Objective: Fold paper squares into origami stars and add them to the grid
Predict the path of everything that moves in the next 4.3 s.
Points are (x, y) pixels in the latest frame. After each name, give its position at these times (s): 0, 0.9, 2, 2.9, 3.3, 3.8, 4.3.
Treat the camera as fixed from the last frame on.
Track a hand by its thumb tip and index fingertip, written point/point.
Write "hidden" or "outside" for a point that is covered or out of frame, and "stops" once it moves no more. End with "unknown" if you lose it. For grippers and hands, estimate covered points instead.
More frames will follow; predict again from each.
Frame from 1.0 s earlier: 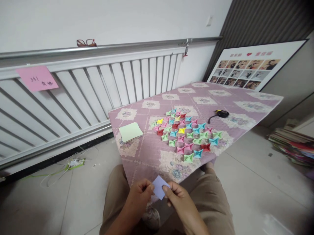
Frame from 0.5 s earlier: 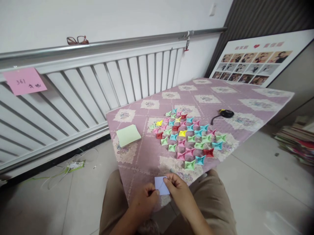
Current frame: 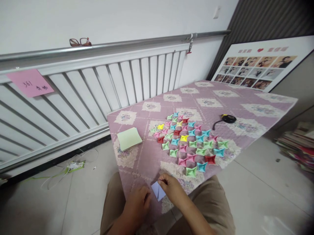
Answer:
left hand: (149, 198)/(152, 198) (162, 208)/(163, 196) (155, 188)/(157, 183) (156, 187)/(155, 189) (154, 190)/(154, 191) (155, 189)/(152, 193) (154, 192)/(156, 190)
right hand: (159, 181)/(160, 185) (164, 186)/(162, 184) (166, 187)/(163, 187) (166, 187)/(164, 192) (165, 189)/(165, 193) (165, 191)/(164, 194) (166, 195)/(162, 193)

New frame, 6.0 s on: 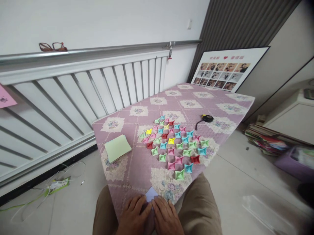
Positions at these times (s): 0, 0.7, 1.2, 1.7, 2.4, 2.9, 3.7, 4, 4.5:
lavender origami paper: (151, 196) (151, 196) (151, 198) (152, 197) (152, 200) (151, 197) (149, 203) stops
left hand: (150, 215)/(151, 203) (147, 215)/(152, 204) (143, 201)/(147, 194) unknown
right hand: (157, 212)/(152, 202) (157, 203)/(154, 201) (156, 197)/(157, 192) (156, 198)/(157, 193) (155, 198)/(155, 197) (154, 193)/(152, 195) (157, 206)/(155, 207) (155, 203)/(155, 205) (154, 199)/(157, 203)

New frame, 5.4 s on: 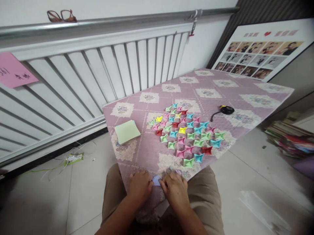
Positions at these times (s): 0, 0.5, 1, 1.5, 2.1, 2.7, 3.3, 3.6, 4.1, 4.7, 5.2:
left hand: (151, 181)/(150, 182) (151, 182)/(150, 180) (147, 182)/(149, 183) (146, 184)/(149, 185) (142, 183)/(146, 185) (148, 190)/(156, 184) (154, 200)/(157, 186) (154, 200)/(156, 186) (152, 190)/(155, 188) (151, 184)/(153, 183) (151, 184)/(154, 182)
right hand: (162, 179)/(164, 183) (165, 179)/(164, 179) (159, 191)/(154, 183) (158, 191)/(152, 184) (155, 192)/(150, 184) (155, 194)/(153, 186) (158, 198)/(158, 185) (161, 198)/(159, 186) (163, 190)/(161, 180) (162, 185)/(159, 181) (162, 183)/(160, 181)

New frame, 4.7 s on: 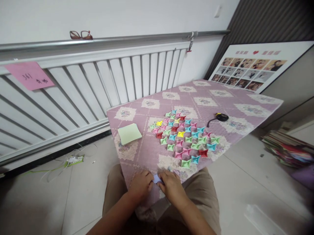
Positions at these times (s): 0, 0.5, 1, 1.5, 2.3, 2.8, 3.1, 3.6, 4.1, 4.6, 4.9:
lavender origami paper: (156, 179) (156, 178) (154, 176) (151, 179) (155, 195) (157, 192) (156, 194) (157, 196) (158, 197) (159, 200) (159, 189)
left hand: (151, 182)/(153, 182) (151, 182)/(153, 180) (151, 176)/(153, 176) (152, 181)/(150, 184) (153, 196)/(149, 194) (156, 194)/(153, 188) (154, 194)/(155, 183) (154, 196)/(159, 185) (159, 203)/(160, 191) (159, 202)/(150, 194) (160, 191)/(153, 186)
right hand: (161, 182)/(159, 180) (161, 181)/(159, 179) (158, 177)/(158, 181) (153, 180)/(155, 187) (154, 187)/(156, 191) (157, 188)/(158, 192) (159, 192)/(158, 196) (159, 202)/(157, 202) (159, 199)/(162, 203) (160, 198)/(163, 204) (161, 188)/(164, 196)

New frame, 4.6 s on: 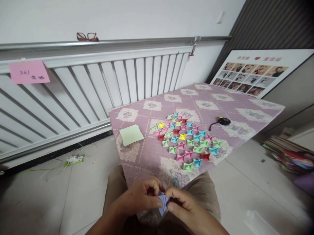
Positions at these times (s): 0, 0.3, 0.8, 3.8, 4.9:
lavender origami paper: (163, 203) (163, 192) (161, 188) (158, 187) (152, 180)
left hand: (164, 205)/(154, 197) (165, 194)/(157, 189) (165, 196)/(161, 196) (154, 185)/(157, 184) (152, 192)/(154, 184)
right hand: (165, 201)/(167, 208) (165, 191)/(168, 199) (164, 191)/(165, 195) (160, 185)/(164, 190) (156, 177)/(154, 176)

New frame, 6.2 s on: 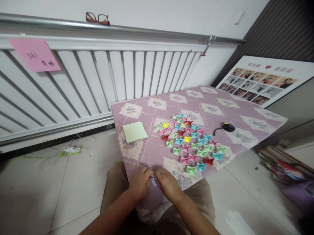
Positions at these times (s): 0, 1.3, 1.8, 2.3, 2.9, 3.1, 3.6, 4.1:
left hand: (149, 178)/(152, 177) (151, 179)/(150, 180) (150, 181)/(148, 182) (150, 186)/(153, 182) (150, 191)/(155, 182) (149, 190)/(154, 182) (152, 182)/(153, 182) (152, 182)/(154, 179)
right hand: (156, 178)/(155, 180) (158, 180)/(159, 185) (158, 184)/(158, 187) (158, 186)/(157, 187) (160, 193)/(156, 184) (161, 193)/(157, 183) (161, 182)/(160, 182) (161, 184)/(160, 182)

